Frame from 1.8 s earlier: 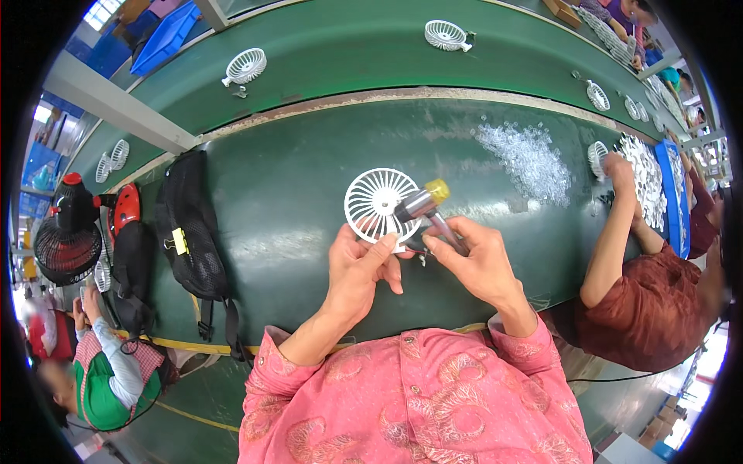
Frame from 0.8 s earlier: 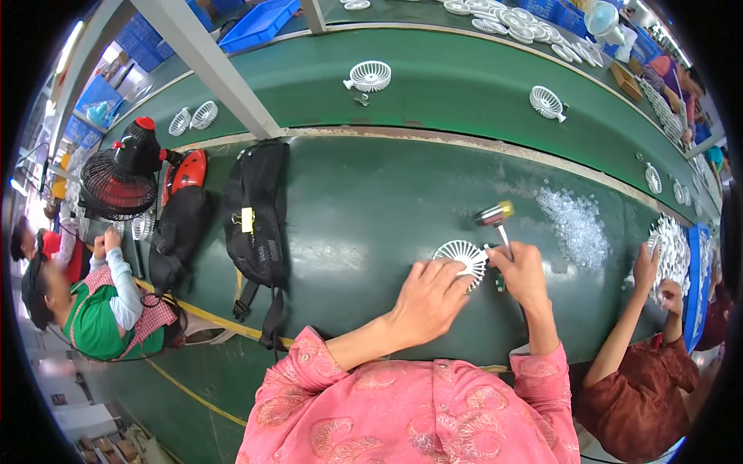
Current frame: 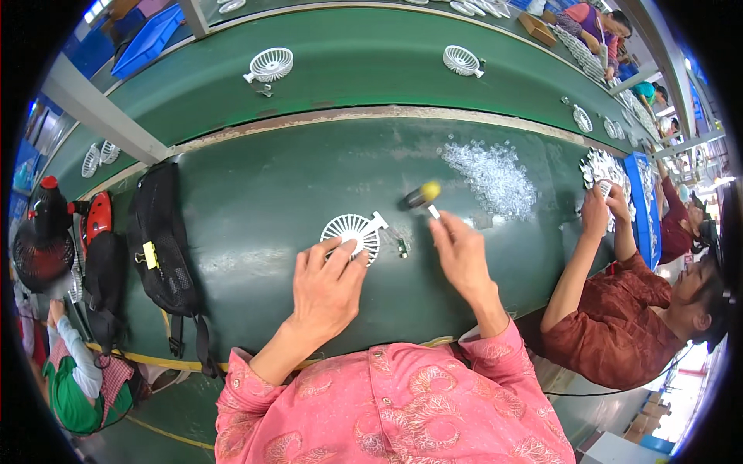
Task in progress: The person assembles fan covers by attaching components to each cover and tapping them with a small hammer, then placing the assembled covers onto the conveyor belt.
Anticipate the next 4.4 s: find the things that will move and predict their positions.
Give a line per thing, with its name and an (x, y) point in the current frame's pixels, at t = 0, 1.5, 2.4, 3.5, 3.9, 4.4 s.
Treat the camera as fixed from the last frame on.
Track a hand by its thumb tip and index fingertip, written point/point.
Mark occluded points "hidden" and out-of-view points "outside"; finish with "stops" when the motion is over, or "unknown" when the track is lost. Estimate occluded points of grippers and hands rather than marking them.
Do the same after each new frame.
small hammer with yellow and black head: (435, 215) (427, 230) (422, 233) (391, 196) (491, 193) (475, 191)
white round fan cover: (349, 240) (380, 257) (376, 264) (246, 80) stops
white round fan cover: (110, 151) (110, 151) (110, 151) (110, 151) (168, 112) (214, 103)
left hand: (358, 274)/(365, 255) (381, 287)/(373, 234) (379, 291)/(366, 235) (263, 143)/(246, 124) (208, 114)/(185, 106) (252, 123)/(226, 109)
right hand: (434, 225)/(439, 218) (414, 227)/(402, 232) (401, 249)/(393, 240) (387, 204)/(395, 203) (481, 193)/(484, 185) (460, 189)/(459, 178)

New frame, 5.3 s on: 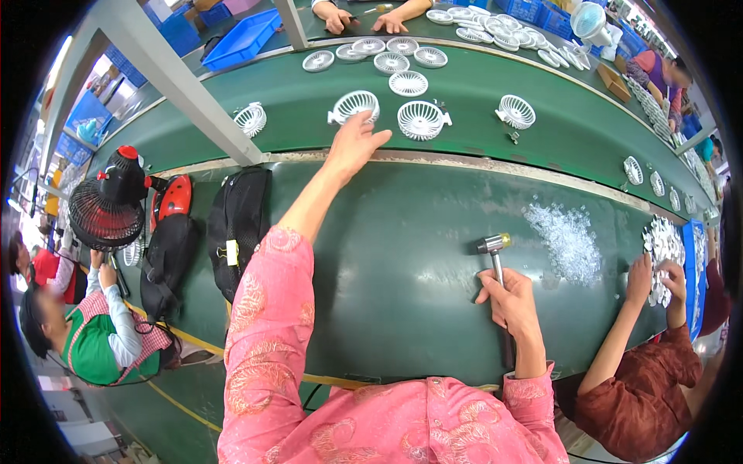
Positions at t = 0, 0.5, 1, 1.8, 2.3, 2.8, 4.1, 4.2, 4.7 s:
white round fan cover: (355, 109) (508, 154) stops
white round fan cover: (250, 119) (267, 116) (346, 143) (472, 310) (453, 284) (438, 281) (437, 275) stops
left hand: (385, 134)/(366, 114) (285, 141)/(274, 128) (337, 133)/(326, 140) (412, 278)/(415, 271) (428, 290)/(429, 290) (413, 305)/(401, 298) (425, 285)/(422, 272) stops
right hand: (486, 278)/(482, 279) (488, 279)/(484, 281) (486, 275)/(482, 277) (489, 272)/(478, 271) (487, 268)/(483, 280) (489, 281)/(491, 266) (439, 319)/(439, 302) (441, 322)/(439, 297) (442, 320)/(437, 292)

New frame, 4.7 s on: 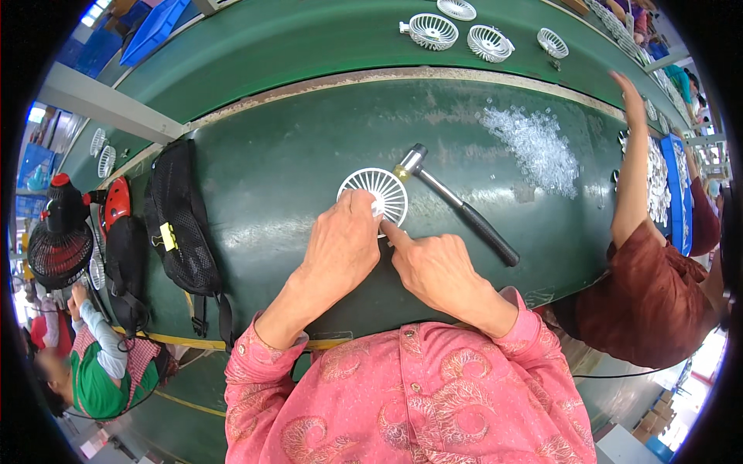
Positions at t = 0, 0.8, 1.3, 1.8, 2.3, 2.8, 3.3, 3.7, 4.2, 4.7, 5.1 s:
white round fan cover: (373, 202) (389, 207) (400, 206) (403, 205) (403, 204) (408, 203) (416, 225) (433, 242) (388, 307) (362, 273) (347, 268)
left hand: (374, 216)/(366, 204) (380, 229)/(381, 207) (386, 238)/(388, 215) (391, 254)/(397, 225) (392, 249)/(395, 224) (386, 249)/(395, 225) (385, 261)/(388, 237) (391, 269)/(392, 241) (400, 278)/(385, 224) (392, 271)/(388, 247) (388, 276)/(386, 253)
right hand: (403, 254)/(392, 222) (411, 255)/(402, 233) (414, 261)/(417, 254) (413, 260)/(416, 257) (416, 261)/(418, 255) (421, 252)/(422, 248) (422, 251)/(422, 245) (419, 268)/(415, 245) (398, 243)/(403, 240) (425, 192)/(435, 179) (459, 210)/(459, 198)

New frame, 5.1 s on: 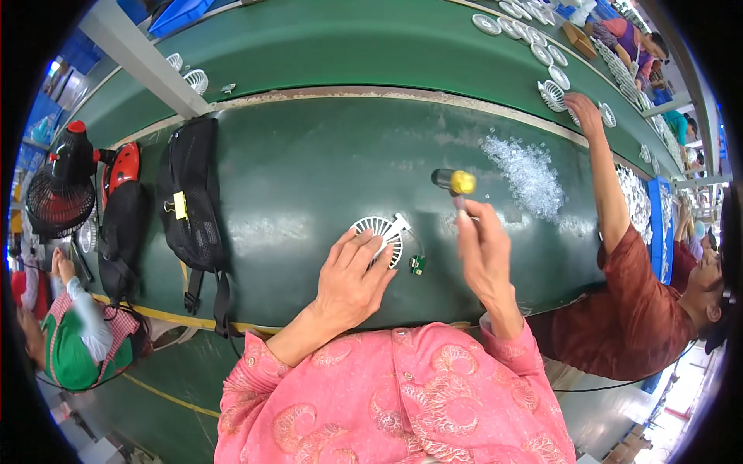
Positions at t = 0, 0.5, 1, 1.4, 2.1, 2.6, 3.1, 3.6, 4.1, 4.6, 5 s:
small hammer with yellow and black head: (463, 212) (495, 213) (493, 200) (458, 222) (450, 227) (453, 215) (535, 229) (517, 210) (429, 196) (436, 199) (441, 213)
white round fan cover: (376, 242) (383, 236) (396, 231) (421, 236) (427, 245) (424, 222) (407, 32) stops
white round fan cover: (195, 82) (195, 82) (195, 82) (195, 82) (195, 82) (195, 82) (195, 82) (289, 56) (402, 189) (403, 200) (391, 181)
left hand: (388, 272)/(390, 250) (387, 272)/(390, 250) (389, 262)/(376, 209) (394, 274)/(394, 217) (402, 281)/(401, 221) (406, 267)/(391, 207) (362, 95)/(355, 66) (319, 85)/(313, 82) (387, 279)/(387, 274) (374, 227)/(379, 228) (376, 216)/(374, 212)
right hand: (459, 220)/(460, 210) (484, 208)/(485, 214) (483, 197)/(485, 200) (444, 224)/(436, 224) (437, 228)/(420, 232) (432, 222)/(425, 217) (519, 201)/(503, 215) (491, 191)/(482, 202) (412, 198)/(418, 194) (424, 202)/(429, 189) (413, 231)/(413, 233)

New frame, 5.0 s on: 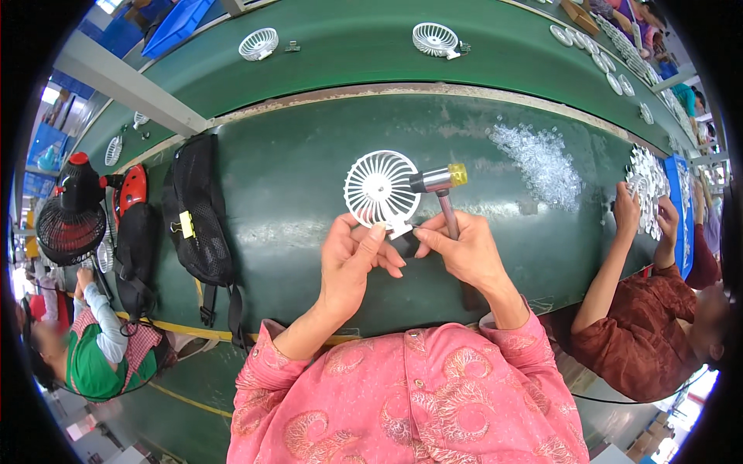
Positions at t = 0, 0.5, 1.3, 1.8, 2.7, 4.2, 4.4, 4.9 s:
small hammer with yellow and black head: (448, 212) (437, 251) (420, 270) (444, 254) (417, 285) (412, 264) (405, 266) (462, 194)
white round fan cover: (382, 189) (396, 189) (385, 188) (416, 195) (431, 213) (406, 198) (411, 208) (408, 235)
left hand: (376, 223)/(376, 217) (381, 227)/(393, 214) (394, 235)/(373, 204) (402, 252)/(367, 201) (403, 267)/(361, 208) (394, 239)/(373, 208) (395, 243)/(379, 215) (420, 268)/(427, 239)
right hand: (419, 233)/(420, 235) (417, 258)/(411, 256) (419, 268)/(408, 246) (435, 239)/(427, 221) (424, 269)/(411, 248) (414, 263)/(410, 238) (418, 264)/(406, 242) (434, 204)/(440, 212)

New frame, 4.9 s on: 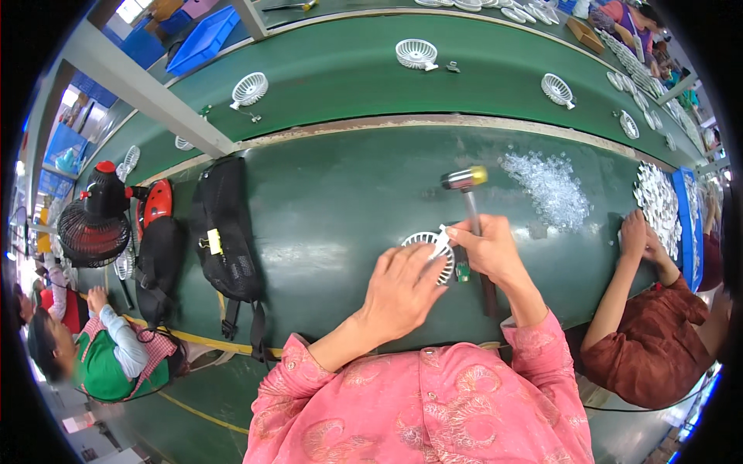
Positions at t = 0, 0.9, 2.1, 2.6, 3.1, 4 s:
small hammer with yellow and black head: (475, 220) (521, 226) (486, 235) (481, 238) (476, 248) (494, 237)
white round fan cover: (426, 258) (428, 251) (438, 260) (441, 265) (434, 266) (433, 249)
left hand: (435, 290)/(442, 262) (422, 284)/(429, 263) (427, 292)/(424, 236) (434, 293)/(431, 237) (433, 292)/(418, 235) (436, 240)/(430, 232)
right hand: (449, 230)/(454, 237) (516, 229)/(513, 234) (472, 236)/(459, 241) (465, 238)/(451, 247) (453, 255)/(449, 249) (470, 242)/(467, 238)

